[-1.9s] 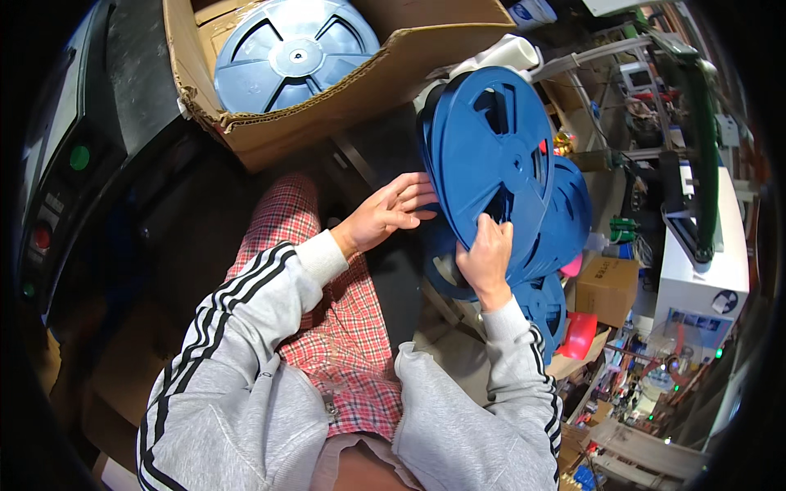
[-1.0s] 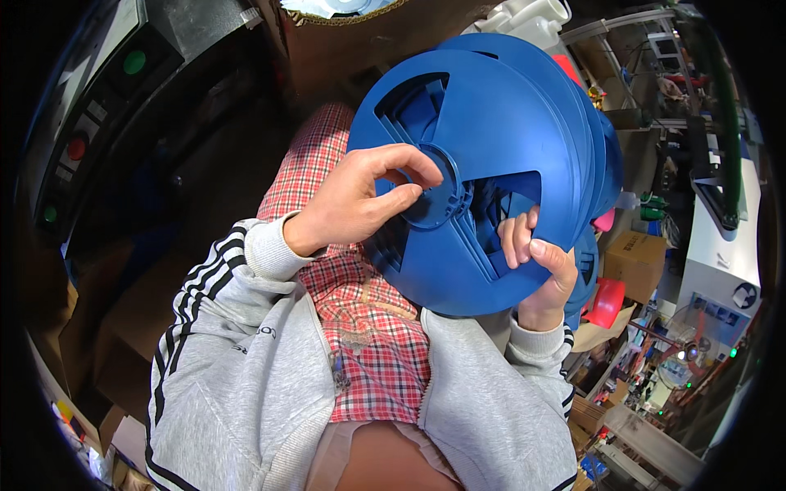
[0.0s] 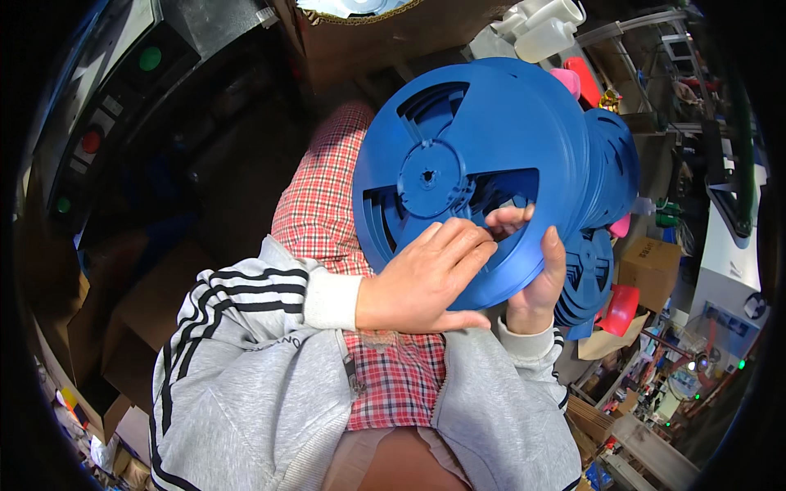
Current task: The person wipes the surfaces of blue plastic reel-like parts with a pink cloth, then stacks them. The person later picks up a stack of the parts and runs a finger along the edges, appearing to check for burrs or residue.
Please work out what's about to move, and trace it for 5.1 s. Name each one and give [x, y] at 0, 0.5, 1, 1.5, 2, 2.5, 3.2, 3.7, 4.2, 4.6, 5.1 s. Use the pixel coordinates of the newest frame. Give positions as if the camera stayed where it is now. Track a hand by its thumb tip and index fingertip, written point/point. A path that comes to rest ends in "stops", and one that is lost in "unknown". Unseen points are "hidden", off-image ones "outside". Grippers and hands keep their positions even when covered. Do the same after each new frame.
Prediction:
thick stack of blue plastic reel discs: [473, 182] [476, 186] [494, 199] [492, 197] [644, 236] [661, 242] [517, 156] [405, 193] [396, 188] [412, 197] [425, 182]
thin stack of blue plastic reel discs: hidden [437, 174] [407, 154] [386, 158] [535, 143] [508, 115] stops
left hand: [487, 330]/[495, 248] [459, 295]/[482, 244] [350, 224]/[358, 193] [269, 189]/[303, 162] [400, 93]/[427, 118] [441, 79]/[456, 91] [447, 242]/[461, 219] [414, 292]/[408, 232] [310, 207]/[351, 207] [345, 307]/[366, 238] [402, 345]/[398, 283]
right hand: [558, 232]/[522, 212] [554, 238]/[503, 202] [537, 225]/[498, 205] [575, 238]/[538, 222] [668, 341]/[666, 321] [663, 330]/[669, 315] [433, 296]/[443, 259] [339, 320]/[373, 253] [447, 274]/[458, 258] [423, 248]/[428, 230] [511, 151]/[446, 125]

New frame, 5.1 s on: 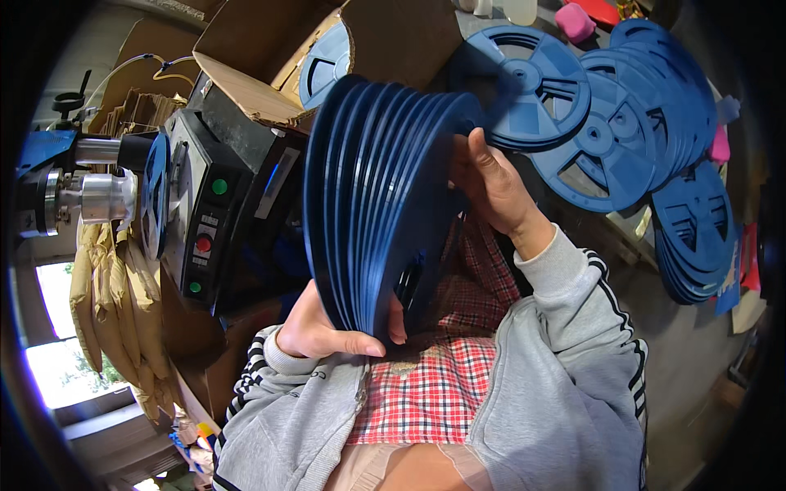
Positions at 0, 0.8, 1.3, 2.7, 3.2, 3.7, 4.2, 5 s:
thick stack of blue plastic reel discs: [383, 209] [436, 214] [411, 200] [329, 237] stops
small knife with taped handle: [643, 222] [643, 222] [639, 214] [409, 300] [409, 310] [408, 313] [398, 327] [404, 310]
left hand: [385, 356]/[394, 302] [400, 365]/[421, 312] [348, 311]/[375, 272] [301, 344]/[330, 315] [295, 362]/[333, 306] stops
right hand: [472, 133]/[423, 143] [494, 142]/[405, 141] [635, 208]/[640, 220] [433, 313]/[411, 283] [432, 324]/[405, 293] [429, 328]/[404, 296] [416, 345]/[395, 310] [431, 327]/[403, 296]

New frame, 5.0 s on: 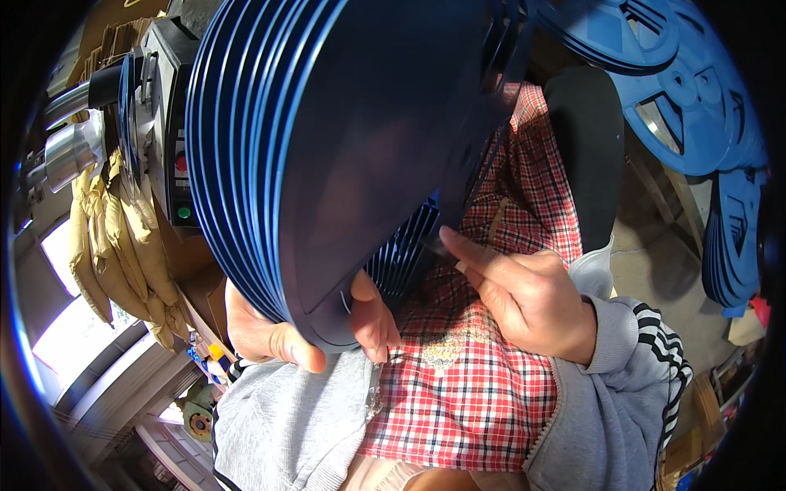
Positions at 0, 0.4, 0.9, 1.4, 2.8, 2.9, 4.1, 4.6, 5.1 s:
small knife with taped handle: [452, 259] [447, 253] [442, 259] [446, 255] [434, 266] [438, 257] [429, 277] [429, 257] [426, 265]
left hand: [297, 371]/[350, 280] [294, 371]/[355, 282] [294, 373]/[358, 284] [309, 373]/[352, 319] [301, 377]/[348, 336] [302, 374]/[349, 337] [295, 383]/[359, 292] [295, 388]/[358, 301] [297, 385]/[361, 304]
right hand: [483, 280]/[451, 236] [476, 272]/[446, 225] [480, 281]/[441, 228] [489, 282]/[445, 225] [469, 290]/[428, 241] [472, 284]/[432, 234] [465, 300]/[429, 249] [461, 287]/[428, 222] [457, 289]/[426, 229]

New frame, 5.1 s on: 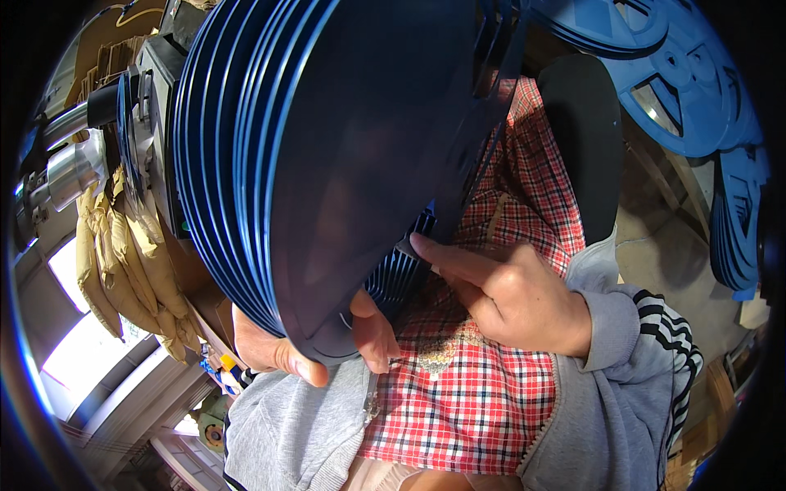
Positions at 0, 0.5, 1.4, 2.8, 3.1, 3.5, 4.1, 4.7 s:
small knife with taped handle: [425, 261] [419, 270] [419, 251] [411, 247] [410, 250] [404, 249] [397, 254] [393, 269]
left hand: [295, 383]/[354, 301] [294, 389]/[355, 300] [286, 387]/[356, 298] [292, 378]/[358, 303] [290, 393]/[361, 317] [283, 395]/[347, 317] [281, 374]/[344, 300] [290, 402]/[353, 324]
right hand: [458, 285]/[422, 226] [456, 294]/[418, 244] [454, 279]/[417, 218] [440, 273]/[410, 213] [438, 273]/[404, 220] [431, 272]/[398, 220] [425, 279]/[395, 230] [419, 293]/[383, 256]

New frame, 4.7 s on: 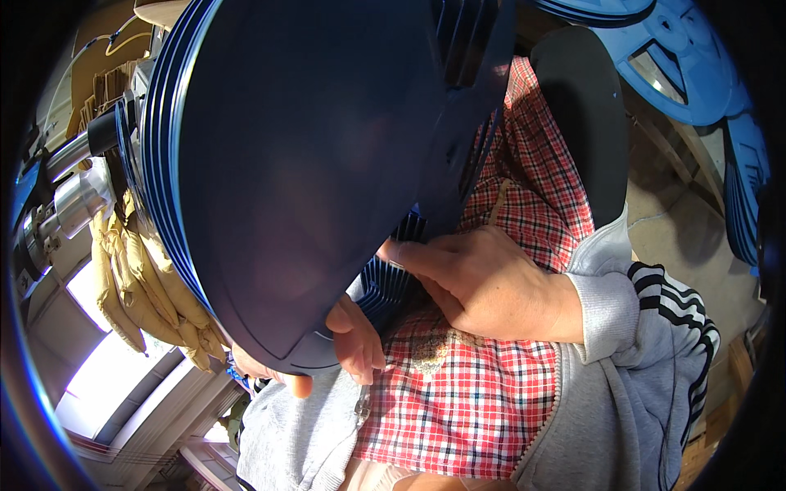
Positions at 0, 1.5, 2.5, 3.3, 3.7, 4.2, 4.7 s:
thick stack of blue plastic reel discs: [317, 166] [306, 149] [317, 152] [314, 157] [314, 145] [339, 105] [397, 111]
small knife with taped handle: [393, 261] [432, 257] [430, 257] [418, 257] [420, 244] [436, 349] outside
left hand: [288, 397]/[341, 319] [279, 376]/[328, 294] [281, 384]/[335, 296] [287, 385]/[338, 302] [292, 368]/[335, 291] [315, 342]/[349, 254] [335, 335]/[367, 259]
right hand: [421, 284]/[382, 249] [481, 268]/[432, 229] [482, 274]/[427, 229] [473, 269]/[416, 231] [475, 265]/[415, 223] [440, 349]/[464, 329] outside

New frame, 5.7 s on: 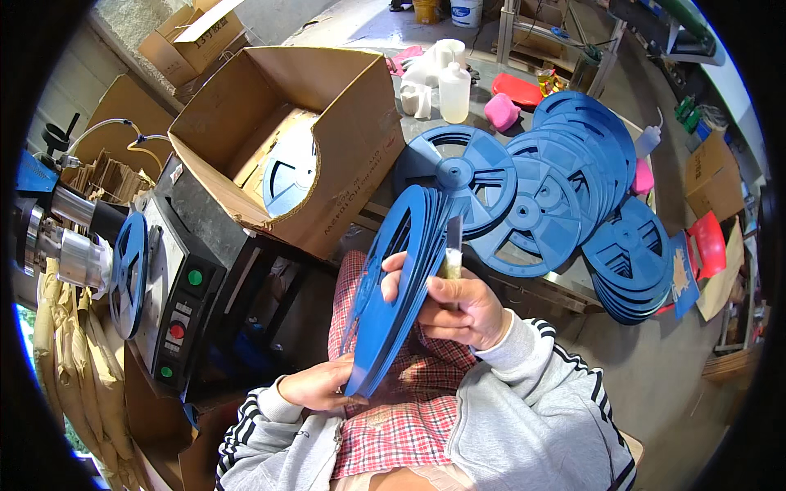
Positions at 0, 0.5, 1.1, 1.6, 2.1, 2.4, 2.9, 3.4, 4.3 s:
thick stack of blue plastic reel discs: [395, 288] [384, 294] [395, 294] [372, 290] [372, 296] [395, 290] [396, 292] [389, 305] [363, 298]
small knife with taped handle: [453, 249] [383, 339] [382, 346] [504, 271] [449, 250] [458, 246] [461, 254] [458, 245] [451, 298]
left hand: [361, 405]/[370, 379] [333, 274]/[390, 298] [365, 348]/[386, 300] [350, 346]/[369, 300] [349, 398]/[375, 340] [366, 408]/[392, 365] [346, 407]/[375, 357] [334, 388]/[378, 356] [339, 357]/[359, 327]
right hand: [432, 281]/[392, 266] [351, 363]/[342, 346] [359, 357]/[372, 363] [467, 283]/[453, 256] [430, 281]/[417, 257] [429, 290]/[427, 279] [425, 300]/[404, 221] [435, 292]/[402, 225] [454, 275]/[420, 294]

